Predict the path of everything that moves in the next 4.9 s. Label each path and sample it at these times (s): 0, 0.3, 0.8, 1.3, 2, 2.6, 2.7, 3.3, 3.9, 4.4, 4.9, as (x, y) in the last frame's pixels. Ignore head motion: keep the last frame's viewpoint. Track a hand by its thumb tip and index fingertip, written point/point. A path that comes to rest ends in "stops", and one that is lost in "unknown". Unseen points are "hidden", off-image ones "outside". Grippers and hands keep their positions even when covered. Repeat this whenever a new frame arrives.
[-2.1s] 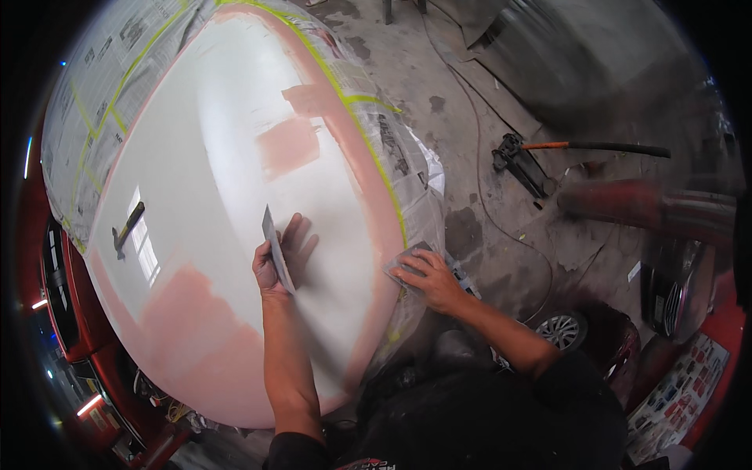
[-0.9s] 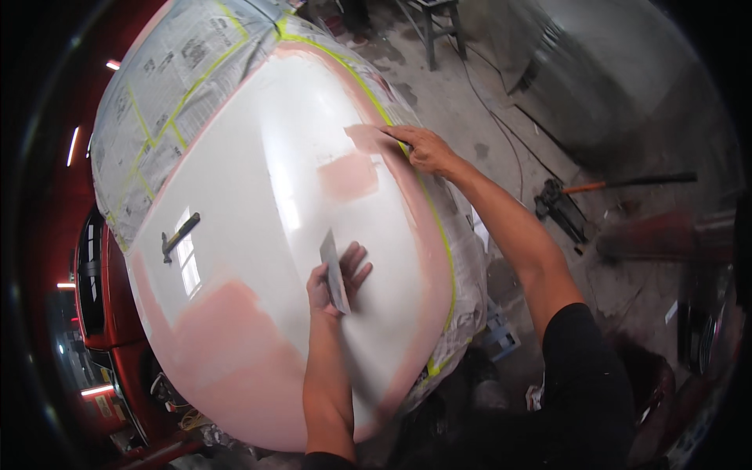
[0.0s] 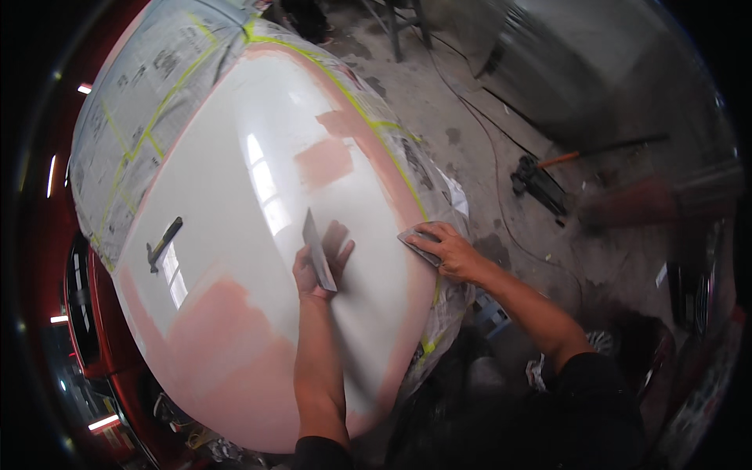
metal putty spreader: (422, 243) (427, 282) (441, 255) (468, 253) (387, 186) (427, 301) (427, 316) (436, 336) (449, 323) (419, 221) (414, 318)
right hand: (439, 265)/(409, 240) (432, 306)/(411, 283) (446, 285)/(437, 249) (472, 274)/(464, 238) (411, 197)/(373, 183) (434, 324)/(412, 301) (433, 336)/(412, 314) (440, 356)/(419, 343) (445, 334)/(451, 315) (437, 232)/(408, 213) (415, 336)/(403, 310)

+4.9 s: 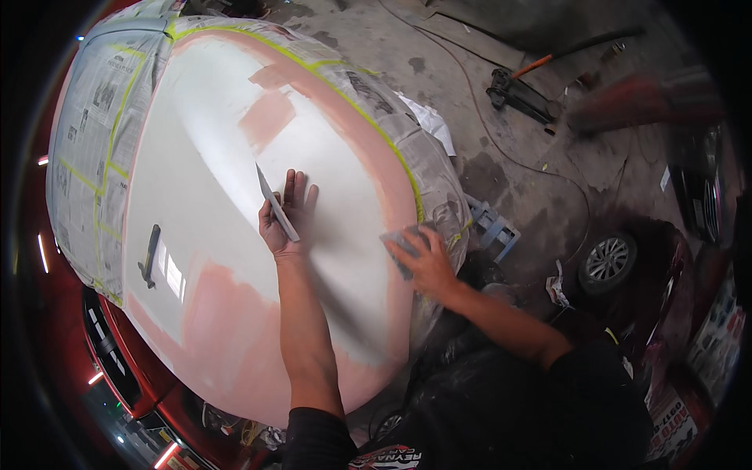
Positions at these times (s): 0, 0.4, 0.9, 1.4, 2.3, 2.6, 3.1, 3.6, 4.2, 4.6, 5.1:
metal putty spreader: (276, 204) (272, 206) (273, 205) (276, 203) (270, 201) (273, 199) (276, 196) (288, 200) (362, 340) (352, 344) (384, 348)
metal putty spreader: (404, 250) (427, 265) (459, 256) (380, 173) (424, 280) (424, 279) (387, 171) (402, 287) (404, 243) (424, 313) (435, 281)
left hand: (268, 199)/(276, 199) (265, 200)/(272, 199) (267, 200)/(274, 198) (267, 199)/(276, 198) (264, 196)/(273, 197) (266, 194)/(275, 195) (268, 192)/(276, 191) (276, 197)/(288, 172) (346, 344)/(351, 322) (344, 349)/(344, 329) (370, 352)/(367, 333)
right hand: (411, 270)/(389, 244) (431, 287)/(411, 264) (455, 276)/(444, 253) (404, 184)/(365, 167) (429, 306)/(407, 285) (430, 305)/(406, 290) (402, 191)/(378, 167) (407, 306)/(386, 285) (415, 262)/(390, 240) (426, 333)/(413, 309) (453, 290)/(426, 290)

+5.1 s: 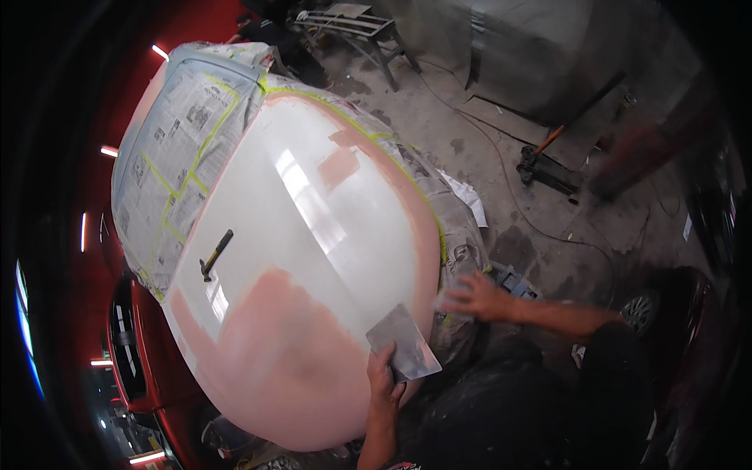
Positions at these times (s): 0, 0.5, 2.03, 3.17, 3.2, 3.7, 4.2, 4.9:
metal putty spreader: (403, 343) (430, 344) (408, 378) (376, 382) (371, 385) (400, 386) (381, 394) (391, 407)
metal putty spreader: (450, 298) (386, 183) (464, 380) (421, 400) (423, 400) (448, 393) (436, 399) (426, 278)
left hand: (391, 343)/(391, 331) (418, 341)/(418, 333) (395, 376)/(396, 358) (362, 387)/(361, 371) (360, 388)/(353, 373) (385, 385)/(383, 369) (370, 395)/(362, 382) (381, 408)/(372, 399)
right hand: (465, 309)/(442, 304) (405, 187)/(374, 181) (472, 386)/(448, 384) (446, 413)/(407, 406) (448, 415)/(409, 409) (452, 405)/(433, 404) (455, 414)/(422, 411) (438, 295)/(424, 272)

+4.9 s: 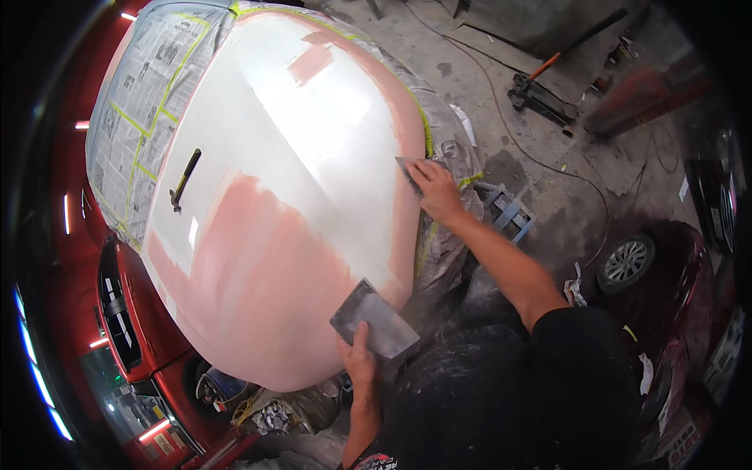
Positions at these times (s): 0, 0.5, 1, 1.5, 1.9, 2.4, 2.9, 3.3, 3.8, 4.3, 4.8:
metal putty spreader: (411, 174) (428, 190) (423, 246) (442, 224) (445, 174) (411, 201) (427, 241) (419, 195) (412, 156) (402, 243) (421, 222)
left hand: (361, 323)/(351, 313) (351, 320)/(342, 308) (355, 318)/(349, 304) (362, 317)/(358, 304) (366, 313)/(364, 302) (358, 316)/(353, 304) (361, 316)/(359, 305) (363, 315)/(360, 303) (360, 316)/(353, 304) (357, 319)/(350, 307) (356, 320)/(348, 308)
right hand: (425, 194)/(409, 166) (439, 207)/(423, 175) (439, 260)/(414, 240) (441, 220)/(439, 207) (454, 185)/(437, 157) (420, 215)/(403, 189) (437, 261)/(424, 229) (433, 205)/(416, 185) (427, 171)/(410, 146) (412, 259)/(399, 232) (432, 242)/(408, 217)

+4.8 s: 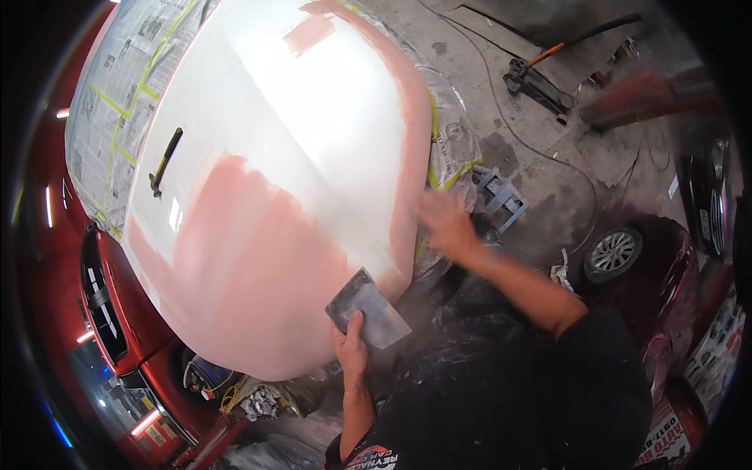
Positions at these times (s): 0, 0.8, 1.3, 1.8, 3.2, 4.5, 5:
metal putty spreader: (424, 207) (407, 271) (428, 161) (434, 151) (435, 157) (412, 255) (442, 169)
right hand: (435, 229)/(412, 201) (411, 291)/(394, 267) (429, 181)/(412, 160) (438, 168)/(423, 140) (435, 176)/(422, 154) (424, 274)/(403, 247) (447, 191)/(439, 159)

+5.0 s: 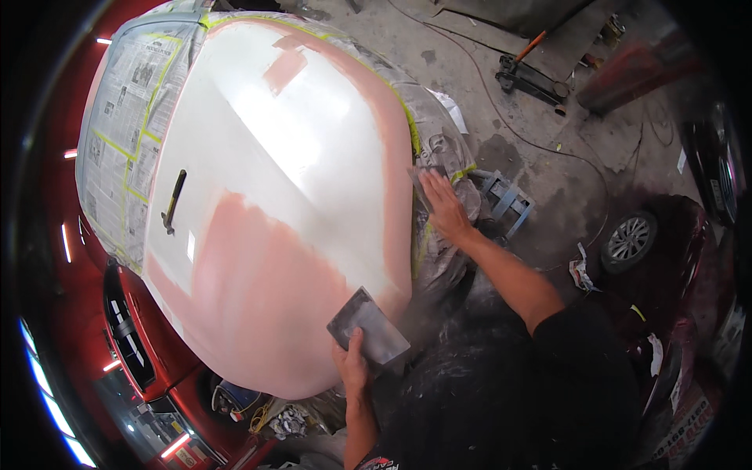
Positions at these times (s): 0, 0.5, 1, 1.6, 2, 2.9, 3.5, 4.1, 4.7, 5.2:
metal putty spreader: (368, 328) (371, 325) (370, 324) (363, 322) (354, 324) (384, 304) (334, 314) (370, 296) (369, 299) (372, 308)
metal putty spreader: (428, 184) (437, 250) (387, 123) (405, 266) (415, 301) (427, 262) (439, 190) (411, 175) (394, 190) (396, 129)
left hand: (358, 330)/(349, 318) (360, 328)/(350, 317) (358, 325)/(352, 313) (351, 324)/(345, 311) (344, 326)/(335, 314) (375, 299)/(375, 282) (320, 320)/(314, 308) (360, 303)/(355, 292) (358, 303)/(355, 290) (359, 312)/(356, 300)
right hand: (436, 206)/(423, 176) (447, 262)/(433, 238) (407, 137)/(377, 118) (419, 284)/(393, 262) (436, 313)/(409, 294) (457, 283)/(422, 260) (453, 201)/(428, 174) (431, 180)/(405, 156) (415, 202)/(392, 179) (413, 139)/(392, 116)

